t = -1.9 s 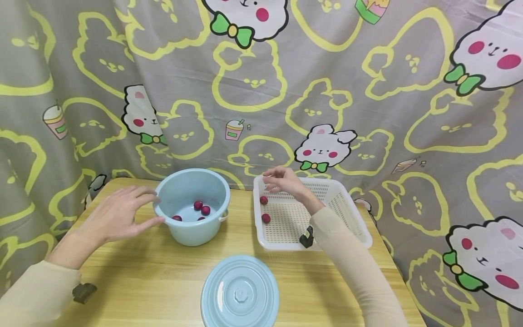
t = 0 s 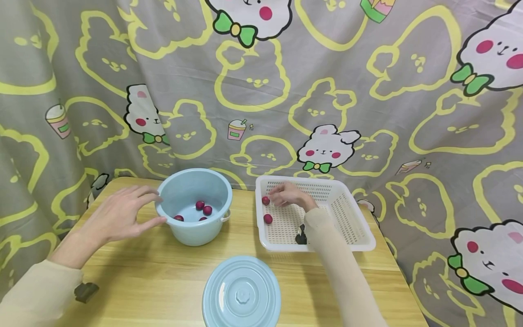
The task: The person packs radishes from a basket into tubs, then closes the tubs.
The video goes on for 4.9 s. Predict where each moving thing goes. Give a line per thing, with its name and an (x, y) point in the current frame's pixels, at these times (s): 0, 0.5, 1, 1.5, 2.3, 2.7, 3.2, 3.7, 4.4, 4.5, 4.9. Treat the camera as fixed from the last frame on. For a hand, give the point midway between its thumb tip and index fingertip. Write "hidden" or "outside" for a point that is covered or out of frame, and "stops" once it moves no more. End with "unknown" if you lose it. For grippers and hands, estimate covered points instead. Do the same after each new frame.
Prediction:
red radish: (266, 201) (266, 201) (266, 202) (265, 203) (270, 194) (271, 189) (267, 185) (262, 183) (244, 179) (240, 179) (226, 178)
right hand: (270, 198) (266, 202) (265, 204) (266, 207) (271, 197) (271, 192) (267, 189) (262, 187) (243, 182) (239, 181) (224, 181)

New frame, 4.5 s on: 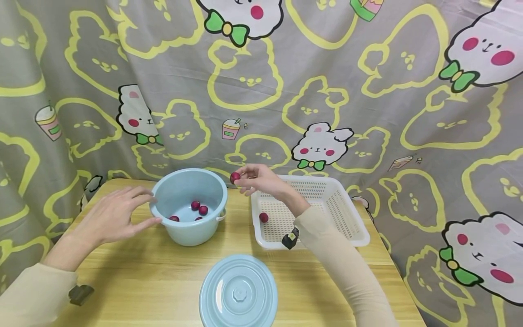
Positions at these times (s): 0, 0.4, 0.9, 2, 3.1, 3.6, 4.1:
red radish: (235, 178) (220, 177) (200, 183) (185, 219) hidden hidden hidden
right hand: (234, 180) (219, 180) (199, 186) (192, 196) (232, 183) (247, 186) (257, 191)

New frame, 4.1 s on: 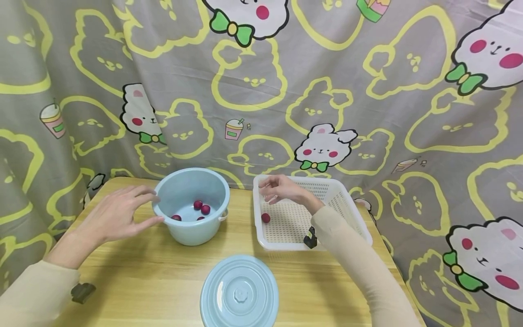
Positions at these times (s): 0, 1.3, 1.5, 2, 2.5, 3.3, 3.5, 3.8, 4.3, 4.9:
red radish: (266, 218) (266, 218) (266, 218) (266, 218) (267, 218) (275, 204) (276, 201) (276, 198) (272, 196) (260, 193)
right hand: (260, 191) (264, 208) (264, 211) (263, 216) (264, 217) (274, 204) (274, 201) (274, 198) (270, 195) (258, 193)

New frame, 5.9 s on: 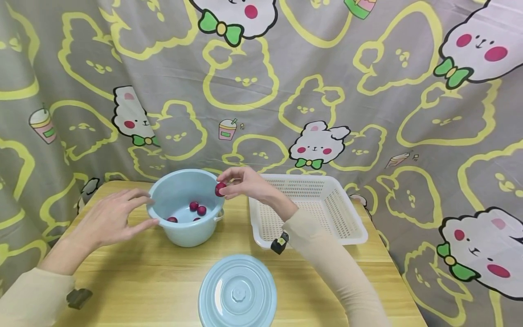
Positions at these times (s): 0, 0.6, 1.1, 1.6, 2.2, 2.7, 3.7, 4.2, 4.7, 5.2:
red radish: (221, 190) (202, 194) (194, 196) (192, 196) (181, 210) stops
left hand: (154, 214) (154, 214) (154, 214) (154, 214) (153, 214) (153, 214) (186, 252) (201, 275) (205, 291) (205, 300)
right hand: (219, 188) (199, 192) (191, 195) (189, 196) (192, 194) (212, 196) (252, 241) (263, 276) (269, 291) (270, 299)

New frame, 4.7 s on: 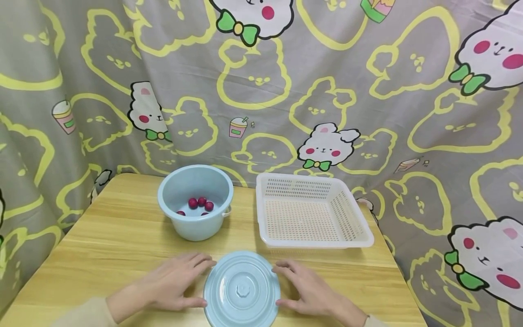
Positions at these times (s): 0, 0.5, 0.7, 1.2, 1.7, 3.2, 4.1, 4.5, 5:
round light blue lid: (243, 290) (243, 290) (243, 290) (241, 289) (240, 289) (238, 292) (233, 280) (227, 267) (216, 243)
left hand: (212, 285) (212, 293) (212, 295) (215, 297) (215, 298) (210, 301) (200, 292) (192, 278) (180, 255)
right hand: (274, 288) (274, 296) (274, 297) (271, 298) (269, 300) (265, 307) (267, 298) (263, 279) (251, 252)

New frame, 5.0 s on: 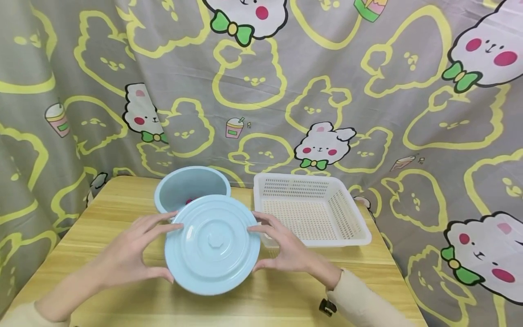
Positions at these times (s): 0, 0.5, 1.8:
round light blue lid: (213, 244) (202, 227) (192, 199)
left hand: (178, 257) (167, 240) (157, 215)
right hand: (249, 252) (237, 235) (221, 207)

